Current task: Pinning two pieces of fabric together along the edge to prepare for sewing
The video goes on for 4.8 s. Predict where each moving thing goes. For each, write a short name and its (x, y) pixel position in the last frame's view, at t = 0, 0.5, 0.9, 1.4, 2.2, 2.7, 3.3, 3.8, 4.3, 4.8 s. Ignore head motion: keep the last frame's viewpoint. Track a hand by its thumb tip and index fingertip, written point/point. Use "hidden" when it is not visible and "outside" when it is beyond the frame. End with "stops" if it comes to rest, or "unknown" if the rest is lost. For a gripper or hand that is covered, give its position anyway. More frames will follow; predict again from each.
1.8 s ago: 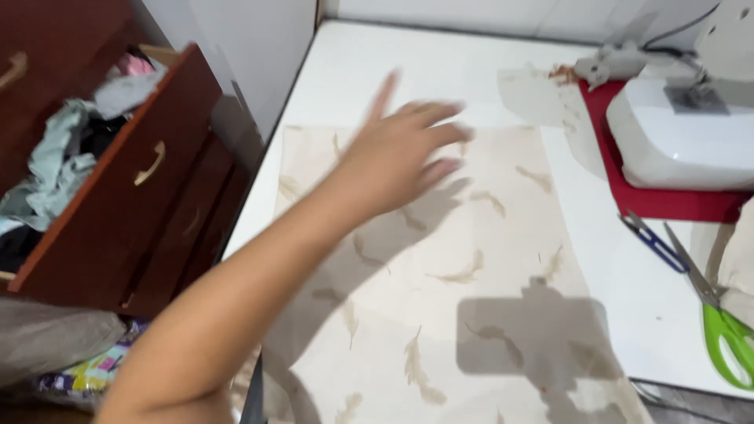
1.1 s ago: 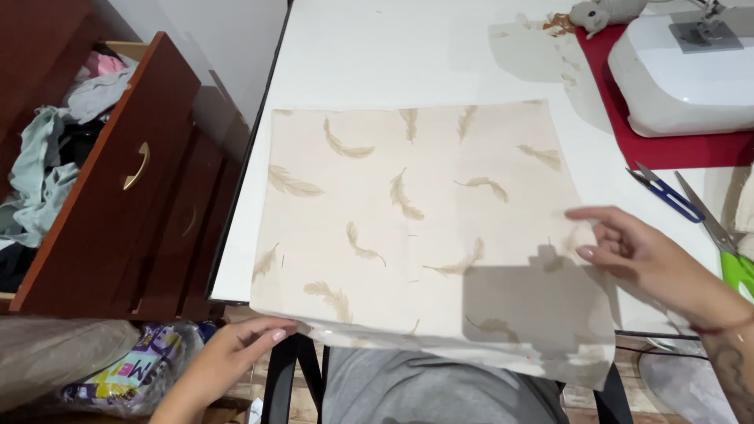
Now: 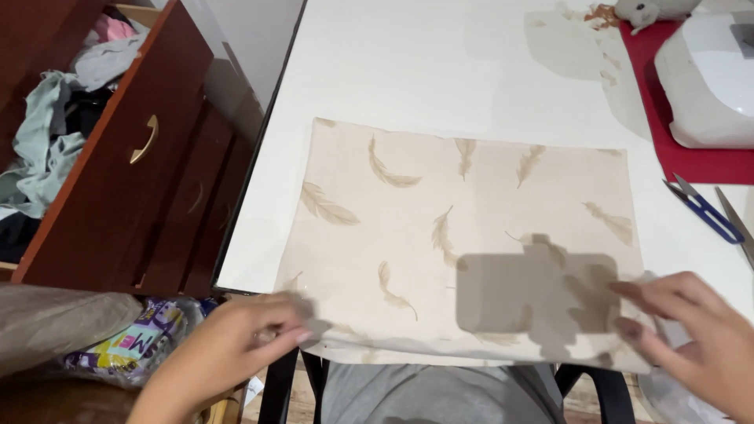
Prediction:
cream feather-print fabric layers: (457, 271) (464, 287) (464, 287) (464, 287) (467, 251) (468, 252) (421, 173) (401, 149) (429, 178) (456, 219)
left hand: (309, 335)/(294, 347) (399, 293)/(415, 222) (375, 203)/(365, 147) (359, 158)/(342, 110) (329, 109)/(338, 120) (324, 139)/(334, 152) (326, 158)/(327, 178) unknown
right hand: (623, 333)/(609, 286) (543, 278)/(530, 212) (541, 266)/(533, 207) (575, 183)/(597, 131) (544, 141)/(533, 127) (428, 129)/(426, 139) (425, 131)/(428, 142) (423, 131)/(424, 137) (435, 141)/(429, 144) (432, 127)/(438, 136)

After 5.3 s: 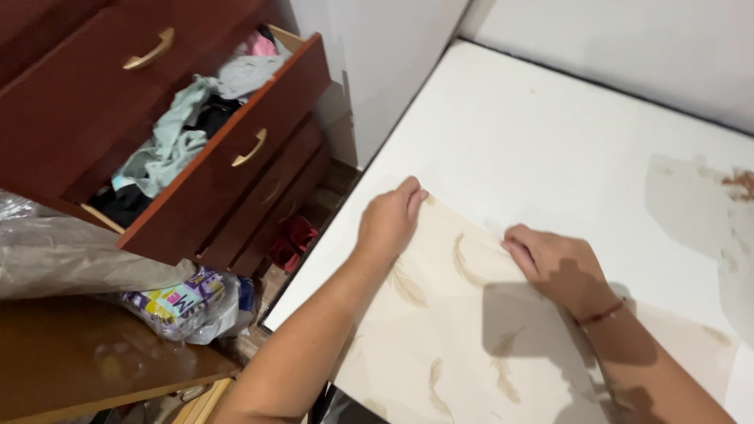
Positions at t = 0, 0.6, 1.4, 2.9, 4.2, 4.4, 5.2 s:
cream feather-print fabric layers: (504, 377) (543, 382) (543, 382) (542, 280) (540, 281) (541, 278) (528, 275)
left hand: (425, 196)/(418, 201) (437, 264)/(434, 208) (433, 258)/(422, 205) (508, 275)/(506, 266) (522, 257)/(511, 257) (524, 254)/(514, 256) (486, 254)/(490, 251)
right hand: (509, 245)/(509, 243) (620, 396)/(660, 340) (650, 387)/(702, 342) (538, 277)/(544, 279) (536, 260)/(532, 266) (531, 258)/(535, 267) (530, 259)/(528, 265)

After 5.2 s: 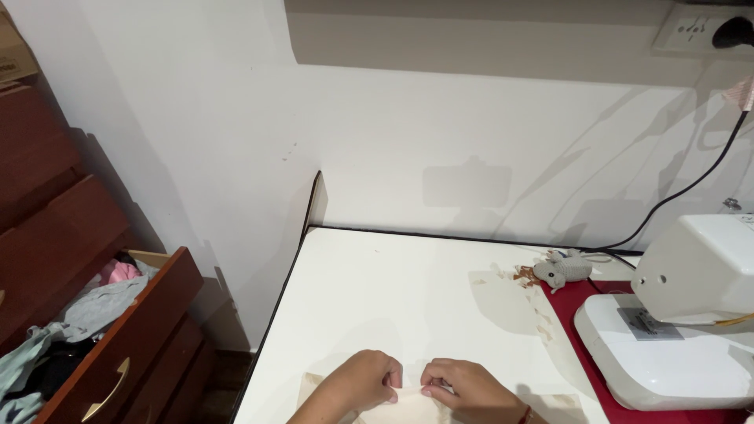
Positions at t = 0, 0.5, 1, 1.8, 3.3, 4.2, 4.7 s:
cream feather-print fabric layers: (418, 410) (420, 412) (421, 412) outside outside outside outside
left hand: (391, 399)/(393, 395) (401, 388)/(387, 388) (408, 384)/(372, 382) (394, 382)/(356, 378) (425, 382)/(422, 392) (508, 420)/(508, 414) (507, 402)/(503, 404)
right hand: (423, 389)/(425, 395) (425, 389)/(432, 393) (425, 390)/(430, 394) (426, 387)/(432, 394) (481, 392)/(485, 410) (533, 417)/(538, 418) (530, 399)/(539, 408)

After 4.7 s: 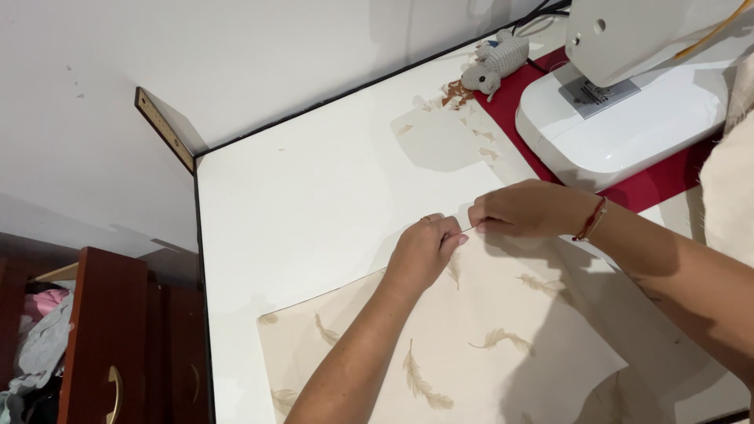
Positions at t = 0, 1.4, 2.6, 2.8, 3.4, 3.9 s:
cream feather-print fabric layers: (445, 379) (437, 397) stops
left hand: (461, 240)/(458, 243) (337, 295)/(330, 275) (314, 348)/(278, 305) (321, 343)/(281, 303) (363, 326)/(347, 279) (364, 323)/(347, 276)
right hand: (478, 231)/(492, 232) (461, 241)/(445, 227) (521, 281)/(507, 219) (524, 276)/(513, 221) outside outside

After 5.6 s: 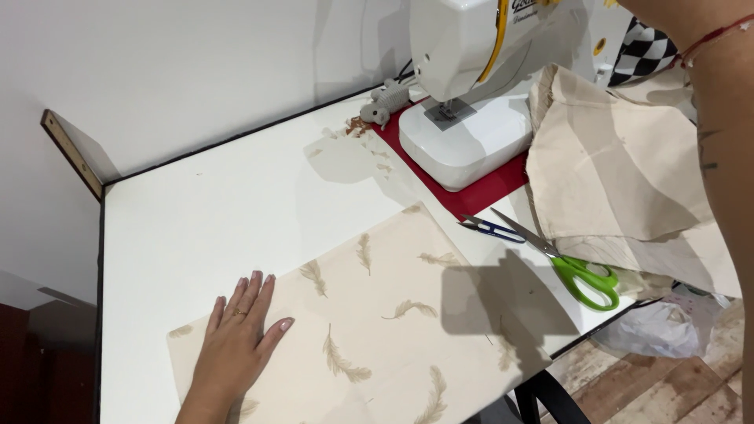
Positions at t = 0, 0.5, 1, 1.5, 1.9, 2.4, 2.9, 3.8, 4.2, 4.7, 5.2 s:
cream feather-print fabric layers: (363, 371) (363, 371) (363, 371) (363, 371) (324, 414) (327, 397) (316, 395) (330, 392) (336, 390) (336, 391) (345, 384)
dark-headed sewing pin: hidden hidden hidden hidden (263, 317) (251, 324) (248, 321) (245, 327) (246, 330) (251, 325) (253, 324)
left hand: (286, 321)/(271, 277) (289, 319)/(272, 276) (283, 321)/(266, 276) (235, 338)/(228, 304) (218, 320)/(212, 313) (238, 338)/(237, 321) (230, 345)/(230, 327) (232, 344)/(233, 330) (235, 339)/(235, 327) (228, 343)/(239, 314) (232, 345)/(240, 324)

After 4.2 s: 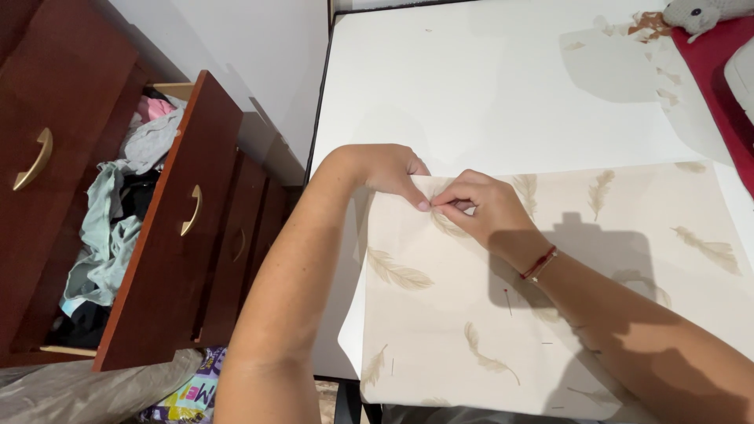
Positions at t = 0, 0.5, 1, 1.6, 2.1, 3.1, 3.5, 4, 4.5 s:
cream feather-print fabric layers: (544, 313) (541, 313) (545, 311) (549, 310) (550, 310) (537, 322) (537, 322) (535, 320) (526, 319)
dark-headed sewing pin: (431, 206) (435, 204) (437, 204) (442, 205) (440, 206) hidden hidden (406, 206) (406, 206)
red-headed sewing pin: (508, 302) (508, 302) (508, 302) (508, 302) (508, 302) (502, 312) (555, 276) (621, 232) (685, 189)
left hand: (428, 210)/(422, 198) (421, 210)/(432, 188) (421, 213)/(427, 198) (426, 216)/(434, 208) (429, 214)/(435, 207) (464, 243)/(466, 192) (534, 190)/(532, 170) (657, 195)/(628, 168) (642, 196)/(630, 193)
right hand: (441, 210)/(436, 203) (444, 208)/(444, 201) (448, 208)/(448, 203) (451, 207)/(451, 202) (450, 211)/(448, 205) (504, 311)/(504, 298) (693, 198)/(679, 200) (700, 228)/(692, 221) (698, 191)/(704, 182)

